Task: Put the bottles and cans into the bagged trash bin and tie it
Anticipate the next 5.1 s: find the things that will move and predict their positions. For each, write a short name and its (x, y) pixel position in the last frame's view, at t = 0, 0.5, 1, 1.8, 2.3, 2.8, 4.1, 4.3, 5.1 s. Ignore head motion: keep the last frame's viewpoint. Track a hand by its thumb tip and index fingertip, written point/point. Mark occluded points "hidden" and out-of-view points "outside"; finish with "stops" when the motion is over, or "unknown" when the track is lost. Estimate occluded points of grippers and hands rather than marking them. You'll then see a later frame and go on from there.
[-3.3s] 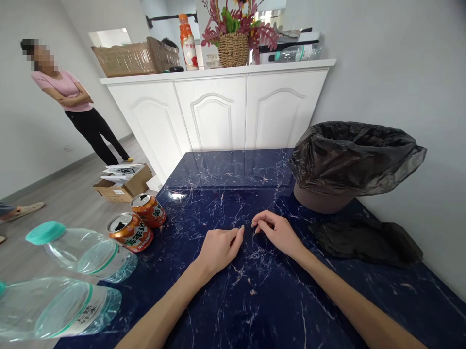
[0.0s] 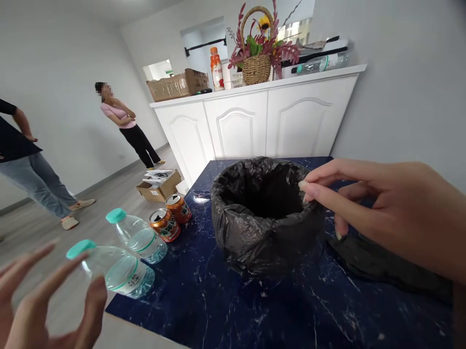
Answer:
clear water bottle with teal cap: (116, 269) (141, 251) (235, 183) hidden hidden hidden hidden hidden hidden
clear water bottle with teal cap: (140, 238) (140, 238) (140, 238) (140, 238) (178, 216) (242, 179) hidden hidden hidden
orange soda can: (165, 226) (165, 226) (165, 226) (165, 226) (165, 226) hidden (168, 233) (172, 247) (258, 178)
right hand: (307, 190)/(308, 195) (309, 191)/(305, 195) (306, 185)/(303, 191) (299, 186)/(299, 193) (297, 187)/(296, 192) (298, 186)/(294, 192) (310, 167)/(309, 175) (306, 170)/(308, 180) (313, 170)/(310, 180)

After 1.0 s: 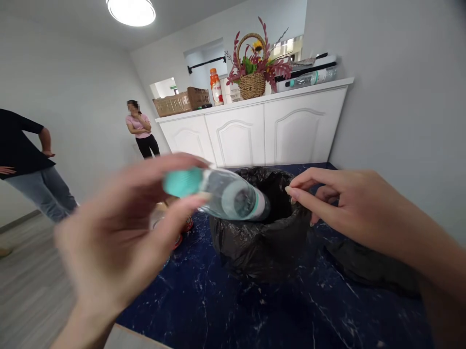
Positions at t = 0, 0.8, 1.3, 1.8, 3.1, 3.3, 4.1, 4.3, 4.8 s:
clear water bottle with teal cap: (144, 244) (144, 244) (180, 223) (237, 189) hidden hidden hidden hidden hidden
orange soda can: (168, 233) (168, 233) (168, 233) hidden (171, 241) (175, 254) (251, 188) (260, 207) (260, 207)
left hand: (215, 207)/(212, 177) (145, 204)/(137, 195) unknown
right hand: (290, 193)/(290, 198) (286, 194)/(288, 200) (284, 195)/(286, 199) (285, 194)/(284, 200) (292, 178)/(293, 185) (288, 180)/(292, 188) (293, 180)/(293, 189) (295, 178)/(297, 188) (285, 188)/(288, 197)

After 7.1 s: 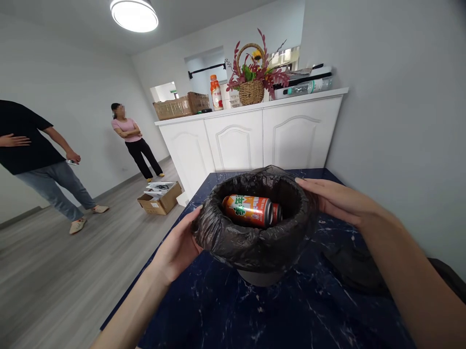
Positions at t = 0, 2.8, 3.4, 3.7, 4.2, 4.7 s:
black bin liner bag: (257, 231) (260, 201) (264, 216) (266, 216) (269, 212) (265, 212)
left hand: (204, 209)/(214, 209) (212, 182)/(209, 172) (205, 158)/(203, 178) (253, 196)/(252, 212) (242, 198)/(254, 202) (233, 150)/(232, 178)
right hand: (294, 180)/(282, 191) (326, 184)/(298, 159) (355, 141)/(339, 175) (290, 181)/(280, 205) (287, 176)/(282, 190) (317, 152)/(293, 180)

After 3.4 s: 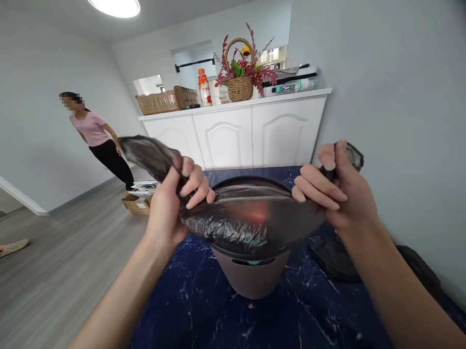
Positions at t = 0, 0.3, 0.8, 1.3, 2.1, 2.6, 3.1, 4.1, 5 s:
black bin liner bag: (252, 217) (255, 216) (259, 212) (255, 212) (265, 218) (264, 225) (266, 228) (270, 231) (254, 227)
left hand: (190, 156)/(188, 178) (242, 195)/(240, 212) (231, 198)/(243, 202) (220, 147)/(218, 177) (226, 216)/(244, 212) (246, 180)/(243, 206) (261, 166)/(253, 204) (289, 208)/(309, 198) (225, 166)/(230, 191)
right hand: (340, 138)/(325, 173) (278, 180)/(269, 204) (276, 175)/(270, 189) (305, 149)/(281, 178) (318, 153)/(297, 190) (306, 155)/(294, 198) (270, 190)/(265, 210) (276, 210)/(284, 230) (283, 165)/(269, 182)

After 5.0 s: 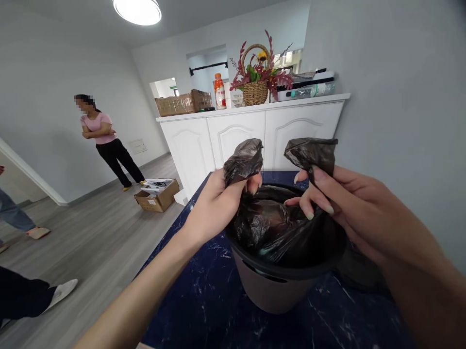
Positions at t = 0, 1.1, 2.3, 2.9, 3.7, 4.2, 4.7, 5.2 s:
black bin liner bag: (280, 223) (277, 259) (284, 238) (267, 236) (270, 236) (342, 180) (416, 123) (373, 218)
left hand: (254, 165)/(257, 189) (319, 206)/(308, 163) (281, 214)/(269, 229) (266, 179)/(255, 194) (240, 188)/(229, 205) (203, 235)/(210, 241) (209, 260)/(211, 265) (212, 260)/(213, 266)
right hand: (311, 167)/(294, 182) (244, 199)/(238, 199) (303, 188)/(293, 182) (295, 195)/(282, 207) (270, 228)/(264, 213) unknown

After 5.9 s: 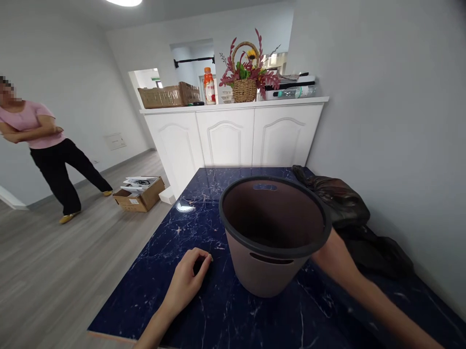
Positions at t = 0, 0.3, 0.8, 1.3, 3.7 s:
folded black trash bag: (373, 254) (373, 254) (373, 254) (373, 254) (351, 313)
left hand: (211, 256)/(212, 261) (213, 256)/(213, 261) (216, 227)/(218, 231) (216, 233)/(217, 237) (320, 316)/(322, 335)
right hand: (303, 233)/(297, 210) (293, 274)/(284, 252) (293, 254)/(279, 252) (314, 243)/(309, 235) (404, 338)/(400, 339)

